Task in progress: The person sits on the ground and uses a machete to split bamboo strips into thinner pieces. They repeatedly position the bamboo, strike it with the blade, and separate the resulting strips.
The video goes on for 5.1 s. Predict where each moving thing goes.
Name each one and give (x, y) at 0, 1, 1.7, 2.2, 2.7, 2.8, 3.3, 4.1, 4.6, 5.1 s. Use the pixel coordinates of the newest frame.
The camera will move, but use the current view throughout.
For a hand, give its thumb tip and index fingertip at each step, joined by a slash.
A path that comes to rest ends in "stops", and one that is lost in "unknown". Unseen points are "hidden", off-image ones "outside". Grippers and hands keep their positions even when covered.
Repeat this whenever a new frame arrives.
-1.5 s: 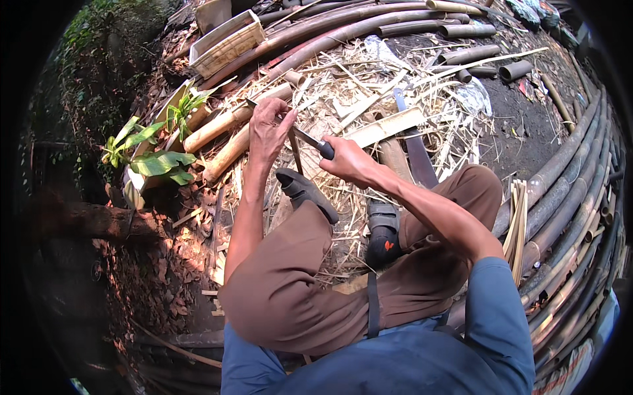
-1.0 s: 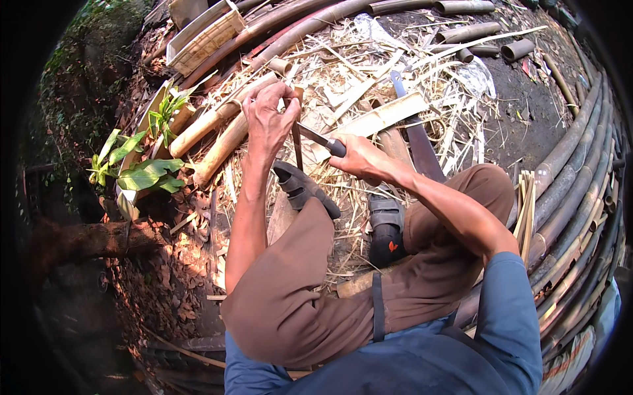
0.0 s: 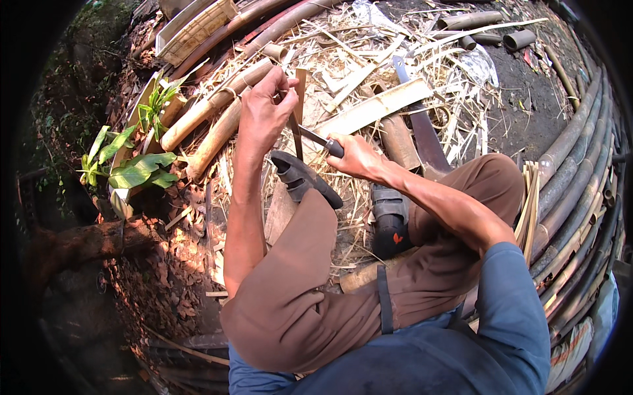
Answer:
machete with black handle: (309, 134) (290, 167) (318, 187) (310, 208) (308, 218) stops
bamboo strip split into two slats: (297, 130) (275, 144) (289, 164) (232, 198) (220, 219) (221, 223) (235, 220) (253, 213) (264, 222) (268, 219)
left hand: (293, 89)/(283, 94) (264, 104)/(255, 107) (258, 111)/(256, 125) (188, 163)/(198, 171) (161, 198)/(172, 207) (162, 200)/(172, 209) (179, 200)/(192, 198) (200, 202)/(211, 181) (203, 201)/(221, 196) (192, 205)/(213, 198)
right hand: (333, 155)/(331, 144) (314, 187)/(313, 166) (332, 201)/(333, 192) (336, 226)/(341, 218) (333, 217)/(335, 194) (312, 207)/(315, 175) (292, 222)/(282, 208) (302, 237)/(312, 240) (314, 239)/(325, 254) (326, 228)/(338, 237)

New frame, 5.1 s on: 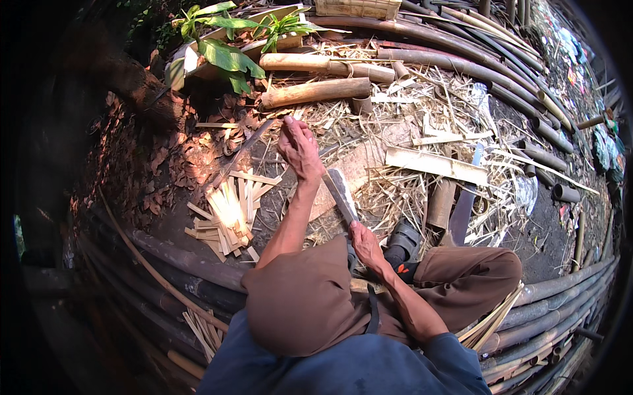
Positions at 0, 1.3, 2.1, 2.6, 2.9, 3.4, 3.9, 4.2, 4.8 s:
machete with black handle: (348, 202) (348, 202) (348, 202) (348, 202) (348, 202) (348, 202) (348, 202) (347, 213) (365, 190)
bamboo strip split into two slats: (325, 180) (204, 338) hidden hidden hidden hidden hidden hidden hidden
flat bamboo strip with brown skin: (453, 138) (453, 138) (453, 138) (453, 138) (453, 138) (460, 139) (281, 151) (265, 155) (302, 153)
left hand: (288, 118)/(305, 128) (202, 332)/(204, 337) (189, 304)/(181, 310) (228, 234)/(228, 228) (250, 237)/(253, 233) (274, 217)/(278, 213) (247, 105)/(257, 107) (230, 135)/(239, 132) (239, 124)/(254, 123)
right hand: (354, 223)/(354, 237) (389, 207)/(391, 210) (390, 202)/(391, 205) (426, 167)/(416, 174) (422, 140)/(422, 143) (434, 149)/(447, 140) (331, 213)/(350, 181) (348, 236)/(364, 215) (365, 220)/(374, 209)

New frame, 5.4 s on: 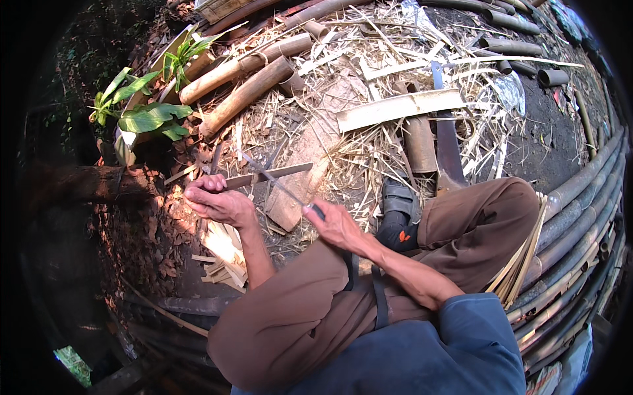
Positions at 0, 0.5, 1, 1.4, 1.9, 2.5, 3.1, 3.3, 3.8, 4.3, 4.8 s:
machete with black handle: (288, 192) (320, 183) (304, 189) (325, 182) (317, 179) (331, 182) (333, 174) (330, 176) (307, 194) (315, 178) (301, 189)
flat bamboo strip with brown skin: (253, 179) (247, 172) (252, 172) (245, 173) (255, 172) (253, 170) (236, 154) (248, 162) (255, 180) (266, 179) (261, 175)
left hand: (184, 192)/(205, 187) (176, 187)/(195, 178) (184, 190)/(208, 184) (181, 181)/(200, 179) (190, 178)/(210, 181) (188, 174)/(204, 173) (244, 157)/(248, 144) (265, 158)/(264, 155) (191, 185)/(212, 181) (201, 187)/(225, 180) (193, 183)/(212, 182)
right hand: (306, 211)/(316, 218) (331, 197)/(339, 206) (316, 204)/(322, 210) (338, 198)/(343, 208) (331, 199)/(338, 205) (343, 197)/(350, 202) (343, 193)/(345, 207) (342, 192)/(345, 206) (312, 203)/(322, 206) (328, 198)/(335, 203) (308, 201)/(315, 208)

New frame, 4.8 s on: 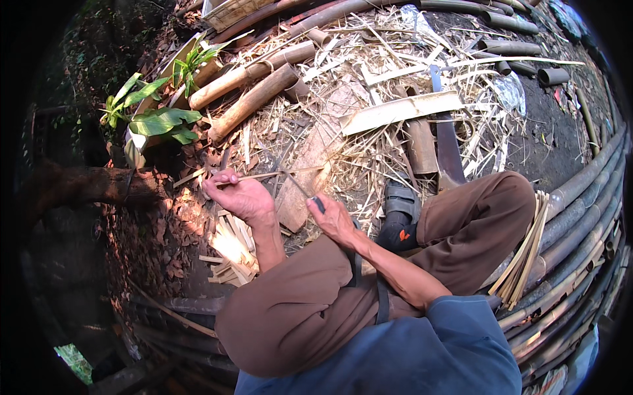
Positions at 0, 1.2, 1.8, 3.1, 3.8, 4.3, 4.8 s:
machete with black handle: (302, 190) (316, 170) (328, 179) (324, 181) (304, 192) (319, 186) (329, 182)
flat bamboo strip with brown skin: (263, 176) (267, 173) (259, 173) (255, 182) (253, 186) (253, 182) (254, 180)
left hand: (201, 184)/(219, 183) (211, 176)/(225, 177) (199, 172)/(217, 177) (192, 191)/(217, 194) (190, 196)/(208, 196) (188, 193)/(203, 193) (215, 178)/(214, 177)
right hand: (309, 202)/(317, 208) (325, 188)/(331, 195) (338, 197)/(344, 199) (341, 200)/(348, 202) (327, 209)/(331, 208) (329, 204)/(336, 206) (340, 202)/(348, 206)

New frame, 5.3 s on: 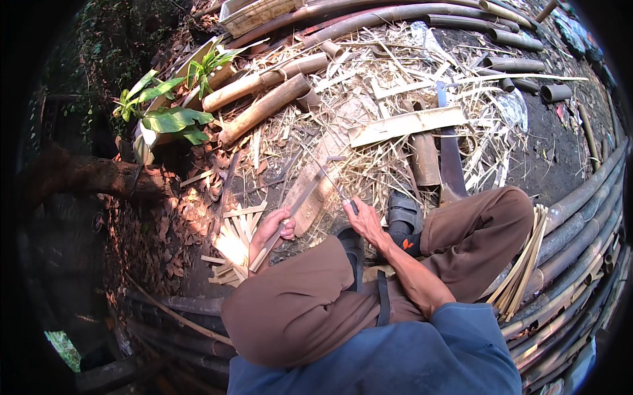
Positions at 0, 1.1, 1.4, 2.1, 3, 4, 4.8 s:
machete with black handle: (329, 180) (337, 186) (329, 190) (337, 194) (338, 172) (318, 144) (321, 144)
flat bamboo strip with brown skin: (293, 209) (271, 176) (271, 174) (268, 175) (275, 159) (323, 152) (326, 153)
left hand: (285, 209)/(295, 201) (205, 179)/(221, 180) (204, 170)/(217, 170) (205, 172)/(218, 172) (229, 152)/(234, 145) (313, 150)/(334, 158) (318, 152)/(336, 160)
right hand: (346, 204)/(353, 210) (342, 206)/(346, 210) (340, 207)/(344, 210) (343, 209)/(347, 213) (349, 201)/(354, 208) (340, 160)/(337, 181) (339, 175)/(331, 155)

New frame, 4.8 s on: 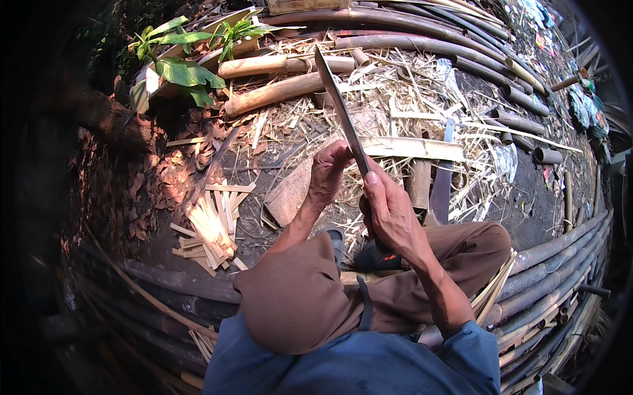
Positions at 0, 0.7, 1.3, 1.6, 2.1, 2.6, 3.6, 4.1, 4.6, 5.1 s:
machete with black handle: (354, 143) (338, 130) (313, 129) (324, 131) (352, 117) (363, 122) (350, 139) (341, 142) (330, 146) (317, 172)
flat bamboo strip with brown skin: (347, 153) (336, 147) (314, 155) (323, 151) (346, 134) (358, 129) (362, 126) (359, 125) (340, 124) (336, 139)
left hand: (342, 149)/(352, 162) (329, 142)/(341, 144) (260, 168)/(262, 162) (313, 151)/(292, 126) (366, 102)/(356, 96) (381, 99)/(374, 96) (382, 102)/(373, 99) (373, 99)/(366, 97) (366, 101)/(358, 101) (358, 108)/(351, 105)
right hand: (367, 176)/(358, 155) (354, 173)/(349, 146) (337, 164)/(343, 147) (344, 163)/(343, 147) (357, 143)/(354, 126) (367, 144)/(364, 134) (352, 158)/(350, 148) (347, 162)/(347, 158) (340, 168)/(340, 155) (328, 188)/(328, 184)

